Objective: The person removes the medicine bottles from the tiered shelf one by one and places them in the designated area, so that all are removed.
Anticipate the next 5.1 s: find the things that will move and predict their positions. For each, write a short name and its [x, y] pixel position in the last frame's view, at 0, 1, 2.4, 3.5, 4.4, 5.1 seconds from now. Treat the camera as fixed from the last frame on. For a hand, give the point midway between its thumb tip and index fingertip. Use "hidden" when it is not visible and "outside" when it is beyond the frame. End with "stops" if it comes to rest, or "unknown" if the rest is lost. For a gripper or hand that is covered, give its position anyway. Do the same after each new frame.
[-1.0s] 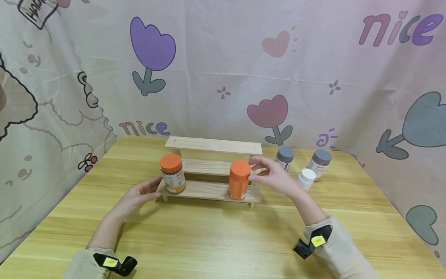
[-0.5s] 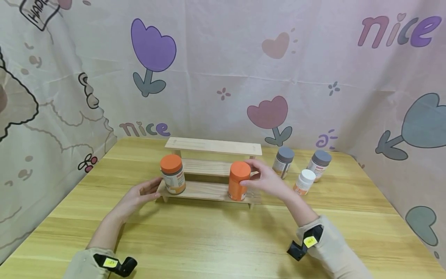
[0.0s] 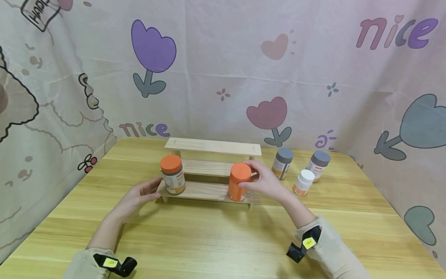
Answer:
solid orange medicine bottle: [239, 182] [259, 181] [295, 191] stops
right hand: [235, 176] [258, 175] [295, 184] [297, 185] [285, 161] [236, 152]

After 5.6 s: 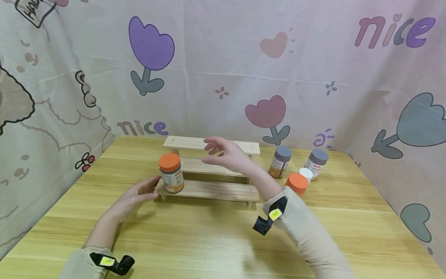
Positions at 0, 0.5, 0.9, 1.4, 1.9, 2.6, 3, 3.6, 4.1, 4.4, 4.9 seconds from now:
orange-capped bottle with white label: [171, 173] [171, 173] [172, 173] [173, 173] [186, 176] [211, 179] [232, 177] [266, 164] [289, 153] [305, 149] [328, 151]
right hand: [198, 151] [173, 162] [164, 166] [163, 168] [178, 169] [204, 170] [227, 169] [264, 154] [290, 143] [307, 138] [334, 141]

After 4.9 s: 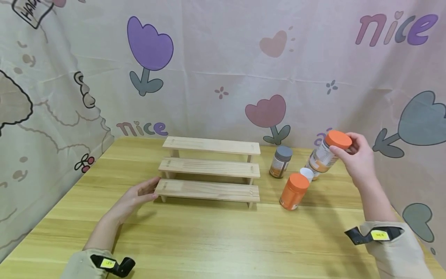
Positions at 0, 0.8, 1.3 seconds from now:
orange-capped bottle with white label: [329, 151] [338, 177] hidden
right hand: [335, 141] [345, 169] unknown

